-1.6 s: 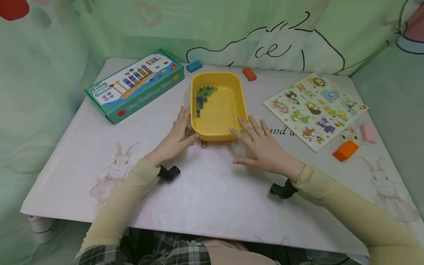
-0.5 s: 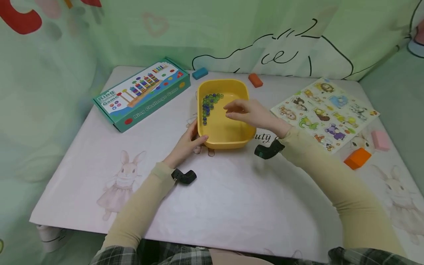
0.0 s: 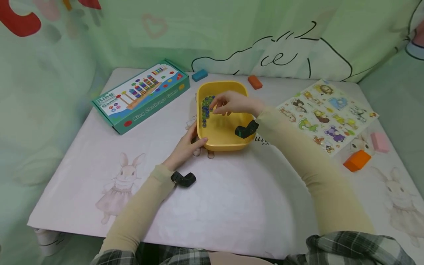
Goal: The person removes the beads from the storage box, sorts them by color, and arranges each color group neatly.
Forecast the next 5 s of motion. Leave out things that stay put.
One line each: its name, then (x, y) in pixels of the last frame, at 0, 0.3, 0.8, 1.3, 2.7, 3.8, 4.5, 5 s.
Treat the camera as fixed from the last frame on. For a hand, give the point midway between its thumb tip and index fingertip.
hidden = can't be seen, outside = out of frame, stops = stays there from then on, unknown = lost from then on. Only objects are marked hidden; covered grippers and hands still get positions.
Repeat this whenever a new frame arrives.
blue glass bead: (204, 125) (204, 125) hidden hidden (214, 167) stops
right hand: (222, 111) (216, 120) (214, 125) (215, 122) (224, 168) (224, 170) (223, 133) (222, 120)

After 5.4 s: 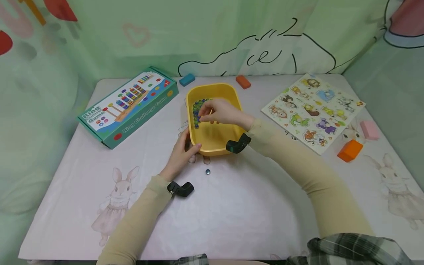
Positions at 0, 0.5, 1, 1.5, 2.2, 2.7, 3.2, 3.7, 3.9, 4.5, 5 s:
blue glass bead: hidden hidden hidden hidden (215, 136) (221, 165) (216, 171) (213, 170) stops
right hand: (210, 119) (207, 121) (205, 126) (208, 125) (225, 136) (232, 165) (226, 173) (222, 170) (222, 171) (221, 175) (218, 144)

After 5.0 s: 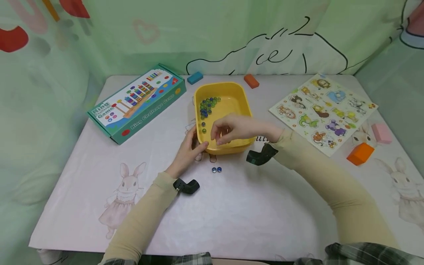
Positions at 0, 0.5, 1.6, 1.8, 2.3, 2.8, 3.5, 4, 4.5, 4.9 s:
green glass bead: (204, 130) (204, 130) hidden hidden hidden (212, 125) (220, 147) (220, 173) (215, 182) (214, 183)
right hand: (225, 143) (219, 123) (213, 130) (213, 130) (215, 125) (221, 126) (231, 150) (230, 174) (225, 184) (224, 184)

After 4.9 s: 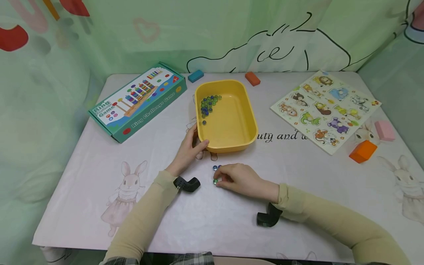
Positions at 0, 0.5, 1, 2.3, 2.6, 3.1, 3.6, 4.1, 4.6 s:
blue glass bead: (204, 122) (204, 122) (204, 122) hidden hidden (208, 117) (210, 130) (222, 150) (226, 167)
right hand: (225, 182) (228, 170) (226, 137) (214, 122) (213, 122) (217, 119) (221, 131) (232, 152) (236, 168)

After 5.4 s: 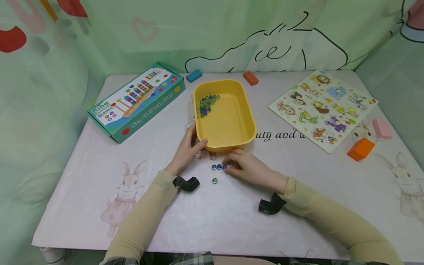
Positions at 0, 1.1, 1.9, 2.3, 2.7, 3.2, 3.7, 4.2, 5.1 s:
blue glass bead: hidden hidden hidden hidden hidden (210, 117) (224, 138) (232, 166) (229, 167)
right hand: (234, 168) (225, 126) (217, 115) (214, 118) (211, 120) (220, 119) (234, 139) (242, 167) (239, 167)

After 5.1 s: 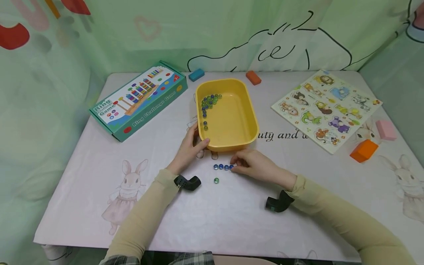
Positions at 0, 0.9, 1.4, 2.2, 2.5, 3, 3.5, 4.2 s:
green glass bead: (205, 128) (205, 128) (205, 128) hidden hidden (207, 115) (217, 136) (227, 178)
right hand: (241, 167) (222, 130) (217, 121) (213, 125) (215, 122) (220, 117) (231, 138) (236, 179)

